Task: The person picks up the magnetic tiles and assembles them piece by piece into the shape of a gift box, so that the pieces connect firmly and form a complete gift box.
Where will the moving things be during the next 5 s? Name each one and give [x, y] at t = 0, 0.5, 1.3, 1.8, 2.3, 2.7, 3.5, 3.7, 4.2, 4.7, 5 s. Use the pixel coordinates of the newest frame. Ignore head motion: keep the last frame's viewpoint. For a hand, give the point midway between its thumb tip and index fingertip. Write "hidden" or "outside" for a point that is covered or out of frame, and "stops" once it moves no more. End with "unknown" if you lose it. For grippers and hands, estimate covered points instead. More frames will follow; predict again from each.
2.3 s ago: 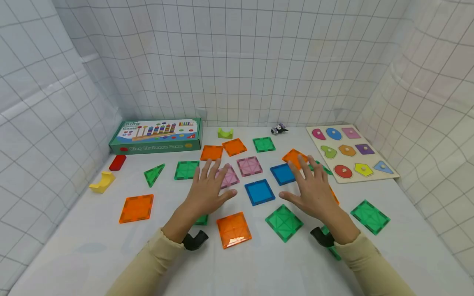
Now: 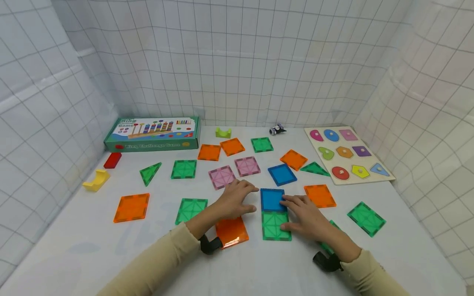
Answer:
orange square magnetic tile: [232, 231] [234, 230] [252, 225] stops
pink square magnetic tile: [247, 166] [247, 166] [250, 166] [247, 184] [251, 199] stops
pink square magnetic tile: [222, 177] [222, 177] [222, 177] [217, 181] [222, 187] [225, 191] [225, 198] stops
green square magnetic tile: [192, 211] [192, 211] [192, 211] [192, 211] [192, 211] [192, 211] [204, 229] [218, 228] [224, 225] stops
green square magnetic tile: [184, 169] [184, 169] [184, 169] [184, 169] [184, 169] [184, 169] [184, 169] [184, 169] [186, 168] [191, 186] [199, 198]
left hand: [250, 199] [233, 225] [241, 164] [240, 184] [227, 183] [217, 190] [198, 228] [212, 229] [182, 169] [183, 185] [188, 195]

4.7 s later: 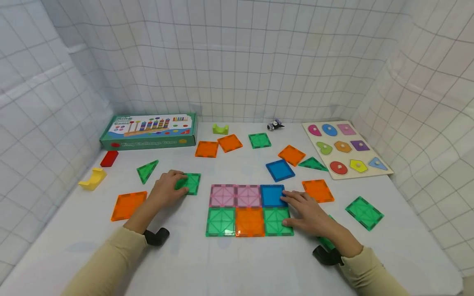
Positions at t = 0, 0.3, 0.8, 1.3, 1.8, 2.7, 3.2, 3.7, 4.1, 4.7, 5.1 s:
green square magnetic tile: [221, 221] [221, 221] [221, 221] [221, 221] [221, 221] [230, 224] [228, 219] stops
green square magnetic tile: [188, 183] [196, 195] [197, 195] [197, 195] [197, 195] [208, 198] [213, 199] [213, 199] [213, 199] [211, 196] [207, 192]
orange square magnetic tile: [128, 206] [128, 206] [130, 205] [168, 216] [193, 222] [204, 226] [211, 225] [211, 225] [211, 225] [207, 222] [202, 218]
blue square magnetic tile: [280, 170] [280, 170] [280, 170] [280, 170] [280, 170] [279, 170] [263, 169] [237, 176] [231, 173] stops
orange square magnetic tile: [292, 155] [292, 155] [292, 155] [292, 155] [292, 155] [292, 155] [292, 155] [292, 155] [287, 155] [265, 167] [255, 173]
left hand: [180, 182] [185, 192] [125, 207] [162, 218] [190, 220] [204, 212] [211, 212] unknown
right hand: [273, 210] [273, 210] [274, 210] [273, 210] [273, 210] [272, 170] [257, 170] [233, 175] [273, 155] [263, 169] [265, 173]

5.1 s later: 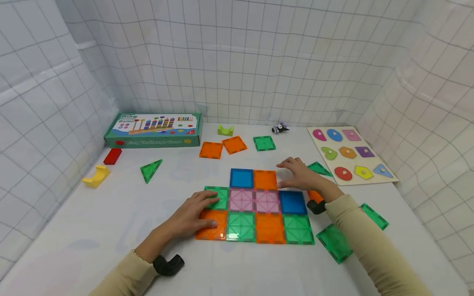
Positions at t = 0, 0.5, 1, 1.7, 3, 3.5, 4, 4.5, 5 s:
blue square magnetic tile: [293, 202] [293, 202] [293, 202] [293, 202] [293, 202] [293, 202] [293, 202] [289, 192] [279, 190]
green square magnetic tile: [298, 229] [298, 229] [298, 229] [298, 229] [298, 229] [298, 229] [294, 224] [295, 219] [285, 220]
orange square magnetic tile: [315, 196] [325, 198] [323, 194] [238, 253] [234, 252] stops
green square magnetic tile: [335, 243] [335, 243] [335, 243] [335, 243] [286, 260] [266, 253] stops
right hand: [270, 177] [314, 197] [312, 196] [232, 252] [276, 259] [267, 233] [289, 212] [284, 198] [267, 193]

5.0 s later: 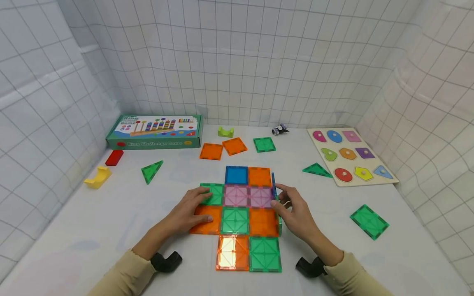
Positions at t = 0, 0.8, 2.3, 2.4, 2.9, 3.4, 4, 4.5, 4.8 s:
blue square magnetic tile: [274, 188] [260, 197] stops
green square magnetic tile: [279, 218] [262, 223] [262, 222] [262, 222] [261, 222] [262, 222] [264, 221] [270, 216] [291, 212]
right hand: [266, 193] [244, 201] [238, 203] [238, 203] [245, 206] [250, 208] [251, 211] [260, 207] [276, 202]

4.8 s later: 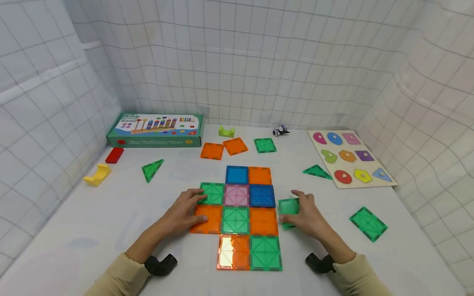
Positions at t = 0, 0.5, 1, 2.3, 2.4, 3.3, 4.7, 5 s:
blue square magnetic tile: [262, 196] [262, 196] [262, 195] [263, 192] [263, 192] [268, 186] [286, 195] [286, 197]
green square magnetic tile: [291, 213] [303, 206] stops
right hand: [277, 203] [286, 195] [256, 195] [257, 188] [257, 188] [263, 178] [282, 188] [289, 201]

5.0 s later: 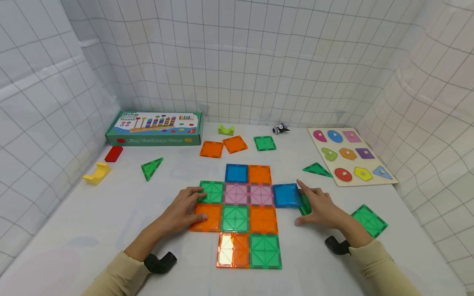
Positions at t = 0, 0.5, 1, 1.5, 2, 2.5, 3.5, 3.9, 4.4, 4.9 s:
blue square magnetic tile: [287, 195] [287, 195] [287, 195] [287, 195] [286, 193] [281, 189] stops
green square magnetic tile: [306, 205] [306, 228] [291, 221] [291, 222] [291, 219] [286, 214] stops
right hand: [288, 199] [294, 229] [289, 213] [290, 213] [292, 207] [278, 195] [273, 195] stops

